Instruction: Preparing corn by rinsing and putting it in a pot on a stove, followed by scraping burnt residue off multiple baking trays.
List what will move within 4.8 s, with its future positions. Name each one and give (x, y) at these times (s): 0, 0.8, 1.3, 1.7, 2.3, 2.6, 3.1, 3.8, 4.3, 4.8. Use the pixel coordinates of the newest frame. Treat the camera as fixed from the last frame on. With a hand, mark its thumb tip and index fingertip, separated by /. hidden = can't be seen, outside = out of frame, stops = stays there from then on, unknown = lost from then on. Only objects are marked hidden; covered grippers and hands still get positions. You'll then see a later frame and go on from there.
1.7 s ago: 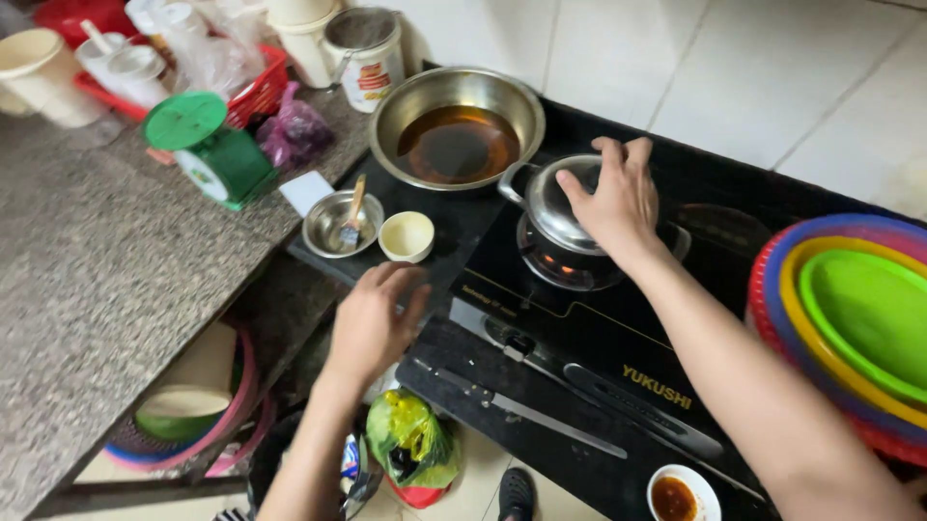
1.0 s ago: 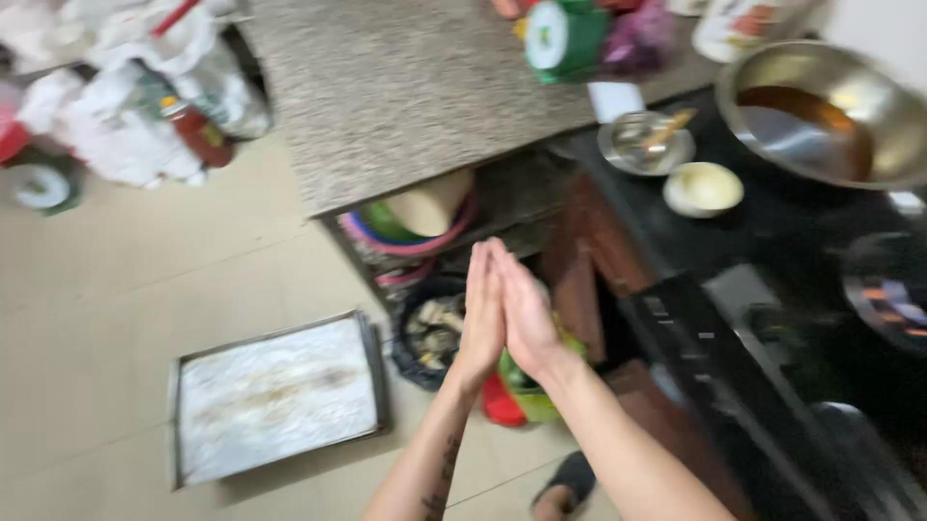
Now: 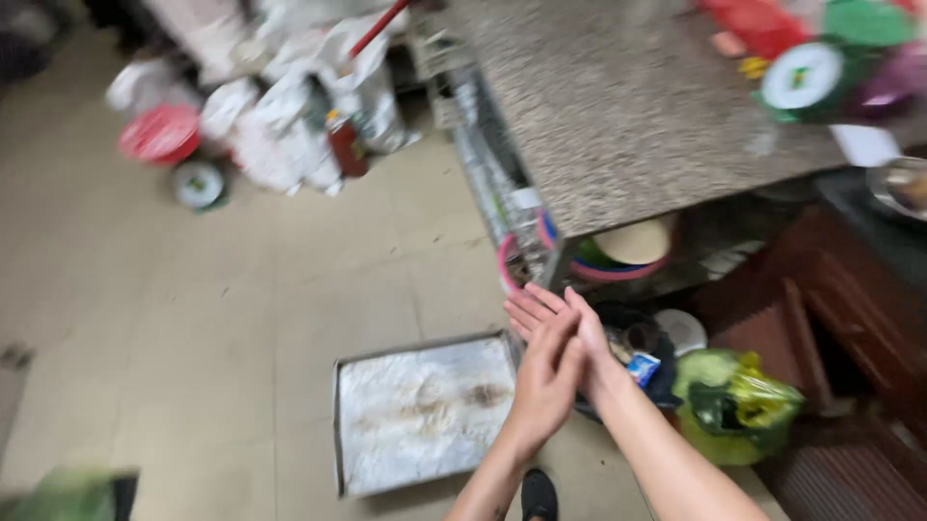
left hand: (576, 349)/(577, 316) outside unknown

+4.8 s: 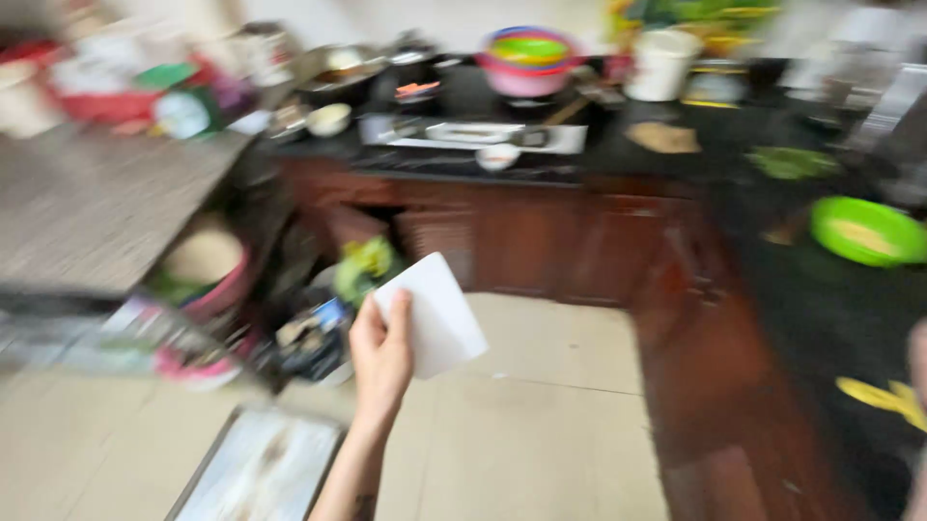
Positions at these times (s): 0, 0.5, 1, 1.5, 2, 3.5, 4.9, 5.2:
white plastic scraper: (432, 316) outside outside outside outside (221, 513) (306, 459) (254, 445)
scratched baking tray with brown streak: (264, 470) (264, 470) (264, 470) outside outside outside outside outside
left hand: (400, 293)/(408, 296) outside outside outside outside (190, 515)/outside (294, 469)/(298, 463) (253, 455)/(255, 450)

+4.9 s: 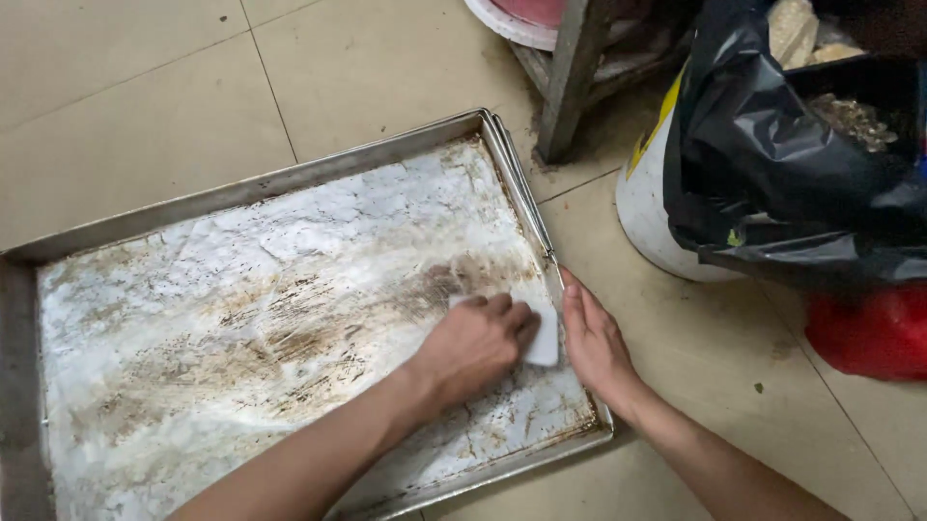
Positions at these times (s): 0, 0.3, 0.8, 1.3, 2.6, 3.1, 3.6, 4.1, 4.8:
white plastic scraper: (532, 331) (484, 215) (437, 264) (497, 308) (456, 374) (479, 382) (486, 355) (800, 49) (735, 34)
scratched baking tray with brown streak: (290, 340) (307, 357) (300, 368) (285, 383) (177, 433) (186, 459) (194, 471) (285, 419) (250, 429)
left hand: (504, 325)/(514, 321) (469, 228)/(477, 222) (439, 283)/(439, 239) (480, 308)/(493, 280) (455, 381)/(438, 359) (482, 382)/(467, 353) (483, 356)/(469, 331) (749, 68)/outside (657, 117)/(665, 54)
right hand: (572, 283)/(555, 267) (573, 286)/(556, 272) (551, 299)/(546, 296) (543, 308)/(540, 302) (497, 368)/(497, 363) (531, 352)/(524, 363) (563, 345)/(544, 348) (596, 352)/(579, 350) (567, 396)/(547, 384)

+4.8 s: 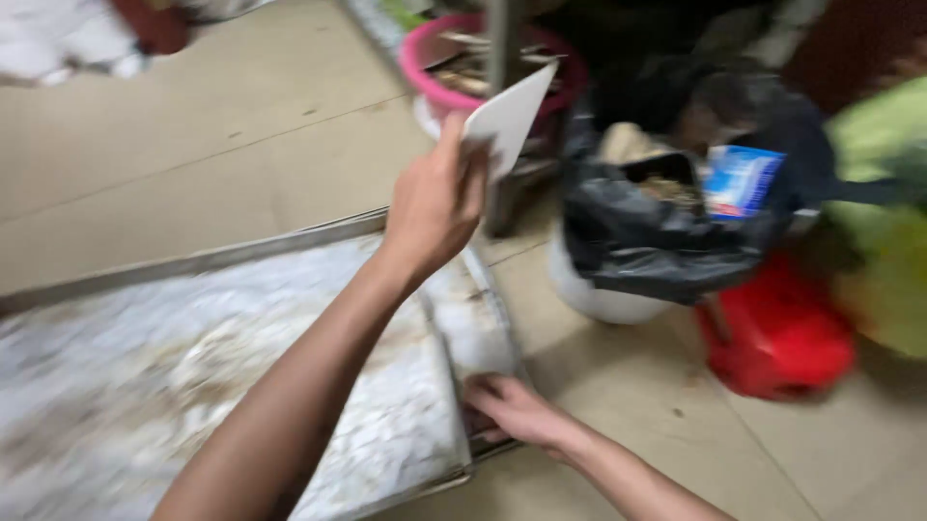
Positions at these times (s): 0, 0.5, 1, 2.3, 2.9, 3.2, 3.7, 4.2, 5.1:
white plastic scraper: (507, 122) outside outside outside outside (11, 426) outside (196, 350) outside
scratched baking tray with brown streak: (196, 398) (242, 390) outside outside outside stops
baking tray with burnt spots: (475, 326) (475, 326) (475, 326) (475, 326) (475, 326) (134, 364) (156, 354) (161, 356) (177, 342)
left hand: (479, 166)/(473, 131) outside outside outside outside outside outside (194, 373)/(187, 336) outside
right hand: (470, 394)/(459, 394) (473, 363)/(488, 336) (271, 225)/(261, 220) outside (205, 326)/(205, 308) (370, 323)/(377, 283) (385, 302)/(390, 278) (392, 308)/(397, 285) (404, 314)/(405, 287)

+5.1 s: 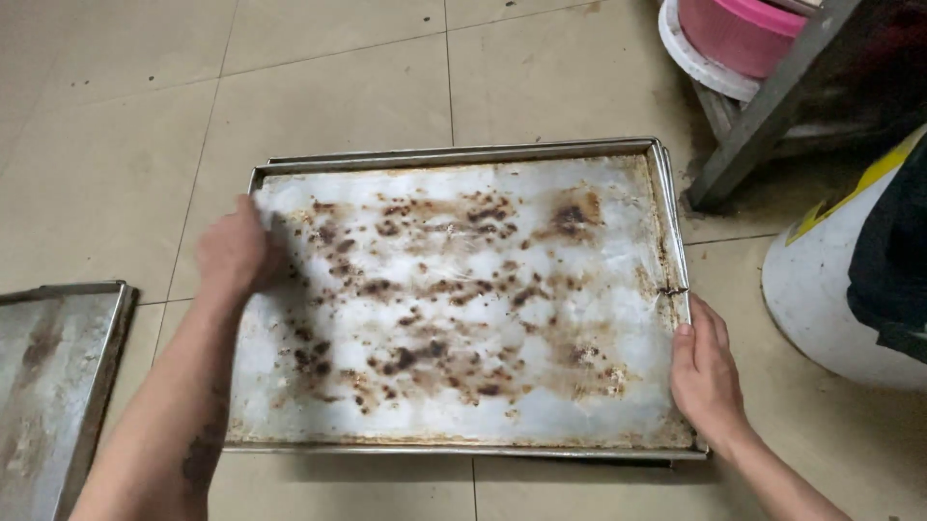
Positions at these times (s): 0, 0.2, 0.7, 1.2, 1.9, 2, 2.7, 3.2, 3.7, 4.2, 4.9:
white plastic scraper: (269, 234) (364, 189) (346, 181) (494, 186) (641, 379) (631, 331) (609, 279) (641, 336) (610, 340) (614, 342) (527, 235)
baking tray with burnt spots: (456, 301) (449, 301) (458, 292) (462, 296) (495, 295) (496, 297) (515, 292) (519, 307) (493, 277) (478, 297) (484, 302)
left hand: (274, 219)/(245, 220) (366, 200)/(348, 191) (330, 193)/(323, 178) (497, 195)/(491, 193) (607, 372)/(613, 369) (598, 320)/(605, 313) (581, 277)/(583, 273) (606, 328)/(593, 329) (591, 337)/(615, 329) (585, 338)/(590, 337) (506, 247)/(504, 246)
right hand: (682, 331)/(687, 295) (675, 332)/(682, 299) (673, 334)/(678, 299) (677, 341)/(674, 308) (685, 346)/(667, 320) (681, 346)/(665, 321) (671, 348)/(663, 322) (663, 350)/(659, 325) (657, 383)/(647, 369) (637, 388)/(629, 381) (638, 384)/(628, 376)

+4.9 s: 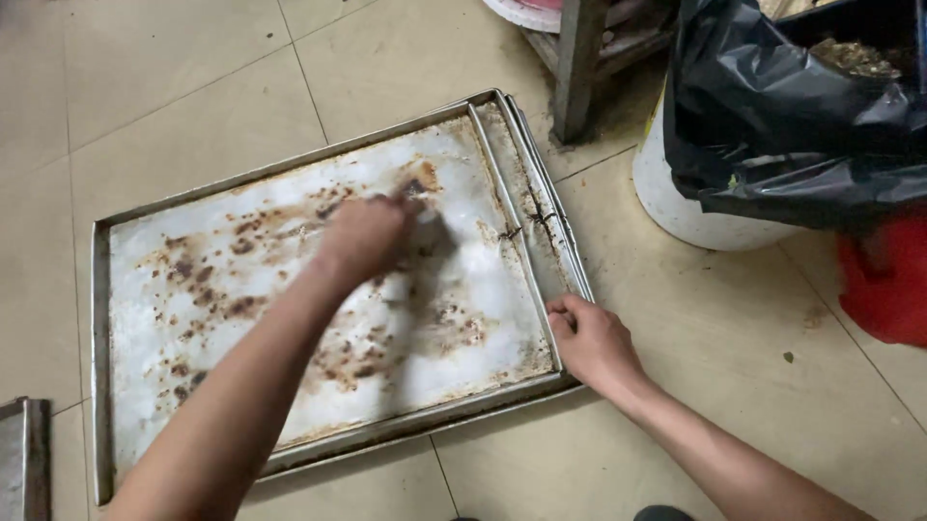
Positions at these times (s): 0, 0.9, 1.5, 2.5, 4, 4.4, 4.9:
white plastic scraper: (416, 213) (370, 354) (502, 325) outside (258, 281) (60, 509) outside
baking tray with burnt spots: (319, 292) (266, 304) (312, 309) (500, 370) (345, 305) (184, 390) outside
left hand: (397, 231)/(397, 230) (382, 349)/(340, 316) (506, 322)/(479, 294) outside (244, 318)/(223, 273) outside outside
right hand: (553, 322)/(546, 316) (534, 325)/(529, 318) (542, 331)/(539, 326) outside (601, 288)/(595, 272) (552, 284)/(556, 275) (327, 145)/(341, 159)

